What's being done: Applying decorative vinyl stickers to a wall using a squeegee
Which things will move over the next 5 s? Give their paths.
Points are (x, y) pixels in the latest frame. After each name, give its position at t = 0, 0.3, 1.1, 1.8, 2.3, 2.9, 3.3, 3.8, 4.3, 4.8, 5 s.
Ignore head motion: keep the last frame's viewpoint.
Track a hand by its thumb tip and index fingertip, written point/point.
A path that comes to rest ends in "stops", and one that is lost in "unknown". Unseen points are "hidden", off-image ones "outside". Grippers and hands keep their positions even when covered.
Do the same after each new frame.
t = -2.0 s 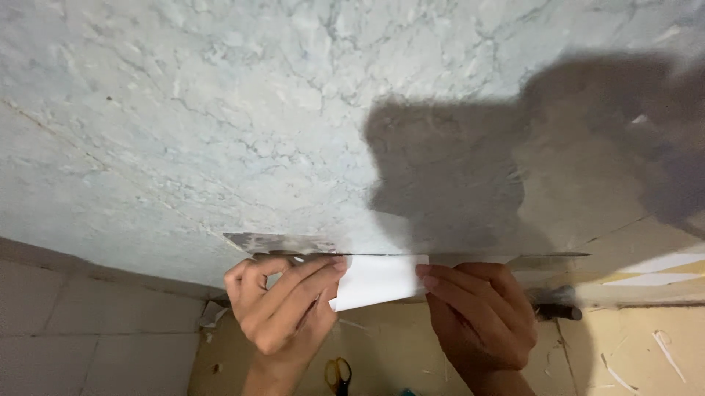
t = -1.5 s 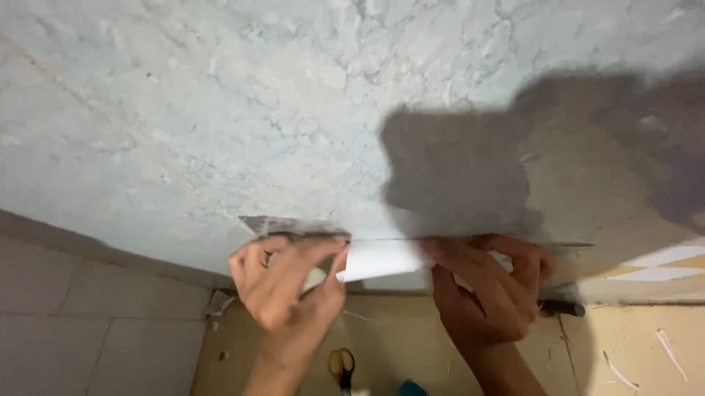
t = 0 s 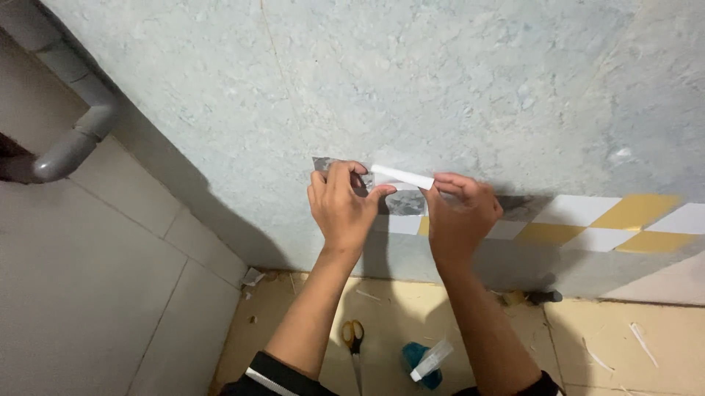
white square vinyl sticker: (401, 179) (398, 180) (422, 178) (400, 211) (430, 269) (448, 309) (440, 307) (444, 306) (447, 317) (414, 248) (406, 229)
left hand: (400, 187)/(364, 175) (400, 189)/(364, 175) (403, 180)/(415, 170) (396, 224)/(403, 225) (426, 284)/(403, 255) (421, 294)/(424, 287) (400, 285)/(413, 277) (431, 338)/(400, 274) (412, 327)/(420, 301) (394, 265)/(390, 231) (389, 249)/(384, 215)
right hand: (428, 185)/(440, 180) (421, 185)/(433, 185) (524, 363)/(533, 356) unknown

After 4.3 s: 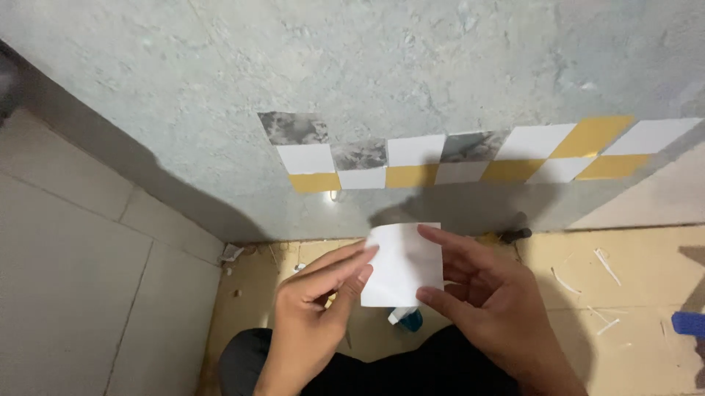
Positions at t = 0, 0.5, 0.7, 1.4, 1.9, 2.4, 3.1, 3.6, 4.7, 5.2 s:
white square vinyl sticker: (402, 265) (375, 201) (367, 183) (378, 181) (387, 205) (382, 215) (383, 208) (369, 183) (358, 162) (358, 155)
left hand: (367, 280)/(373, 252) (356, 221)/(348, 186) (351, 205)/(341, 171) (347, 186)/(387, 160) (345, 205)/(401, 199) (372, 246)/(395, 194) (377, 211)/(334, 170) (359, 207)/(341, 171) (330, 161)/(334, 152) (331, 143)/(332, 146)
right hand: (423, 304)/(423, 233) (396, 200)/(406, 165) (388, 179)/(392, 168) (371, 208)/(396, 174) (386, 233)/(411, 179) (397, 228)/(399, 206) (402, 195)/(407, 215) (386, 199)/(395, 183) (391, 163)/(396, 166) (404, 151)/(393, 153)

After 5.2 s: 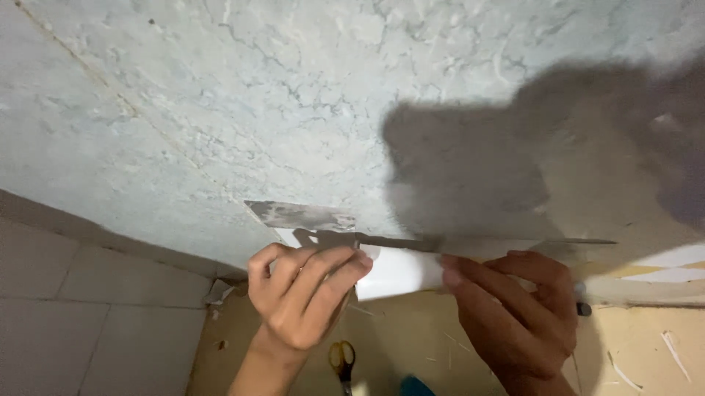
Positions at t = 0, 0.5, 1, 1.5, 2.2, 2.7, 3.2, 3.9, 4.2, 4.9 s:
white square vinyl sticker: (399, 272) (400, 271) (397, 268) (391, 268) (407, 247) (414, 244) (414, 266) (414, 271) (406, 262) (407, 254)
left hand: (361, 248)/(363, 258) (365, 252)/(368, 255) (364, 252)/(367, 247) (357, 238)/(364, 238) (373, 247)/(360, 241) (378, 245)/(365, 245) (370, 270)/(360, 277) (389, 275)/(370, 266) (385, 270)/(362, 260) (390, 266)/(365, 251)
right hand: (463, 268)/(449, 277) (459, 254)/(453, 270) (451, 249)/(453, 265) (454, 241)/(455, 246) (448, 224)/(464, 251) (452, 240)/(452, 248) (450, 276)/(454, 270) (457, 264)/(458, 268) (457, 262)/(456, 264) (435, 263)/(452, 264)

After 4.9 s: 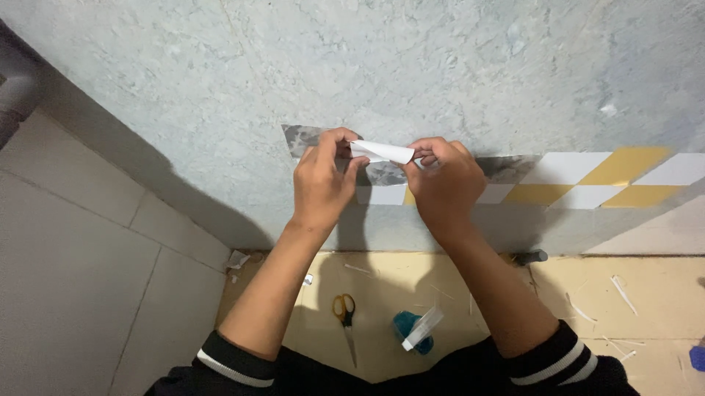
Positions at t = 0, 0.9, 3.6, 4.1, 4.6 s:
white square vinyl sticker: (382, 152) (386, 150) (391, 138) (396, 136) (398, 140)
white squeegee with pink blade: hidden hidden hidden (637, 383) (395, 177)
left hand: (371, 160)/(353, 141) (378, 155)/(355, 137) (377, 126)/(375, 127) (381, 124)/(379, 123) (390, 131)/(385, 128)

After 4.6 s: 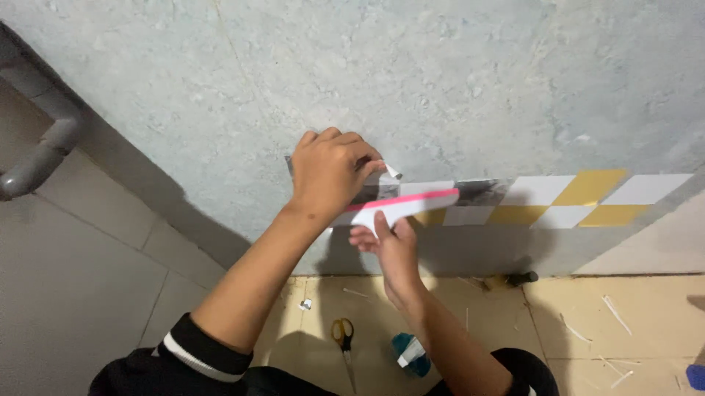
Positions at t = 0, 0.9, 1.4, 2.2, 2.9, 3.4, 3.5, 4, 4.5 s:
white square vinyl sticker: (384, 174) (392, 171) (377, 192) (373, 196) (392, 179) (379, 174) stops
white squeegee with pink blade: (388, 207) (381, 205) (381, 214) (368, 203) (381, 191) (375, 193) stops
left hand: (377, 166)/(373, 163) (402, 178)/(396, 177) (391, 209)/(398, 204) (386, 218)/(395, 211) (379, 177)/(389, 174) (374, 156)/(379, 154) stops
right hand: (383, 213)/(376, 220) (364, 215)/(360, 210) (367, 211)/(363, 207) (376, 211)/(372, 208) (362, 198)/(358, 196) (368, 200)/(364, 202) (368, 199)/(363, 202) (365, 200)/(361, 204) (364, 203)/(362, 204)

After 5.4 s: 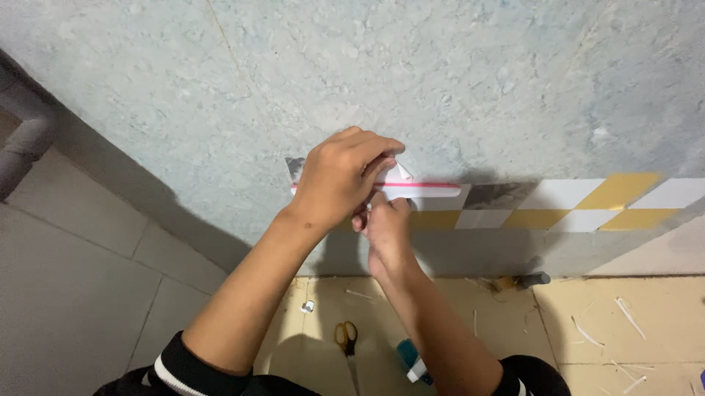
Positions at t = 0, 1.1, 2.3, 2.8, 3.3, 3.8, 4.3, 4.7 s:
white square vinyl sticker: (397, 174) (399, 175) (372, 170) (372, 170) (372, 170) (372, 170) (379, 179) (376, 180)
white squeegee with pink blade: (382, 191) (391, 187) (374, 178) (377, 179) (395, 183) (415, 205) (438, 275) (460, 289)
right hand: (369, 195)/(363, 195) (369, 175)/(363, 178) (371, 179)/(372, 174) (374, 183)/(377, 172) (391, 192)/(390, 187) (402, 219)/(405, 228) (436, 283)/(438, 294) (463, 296)/(458, 302)

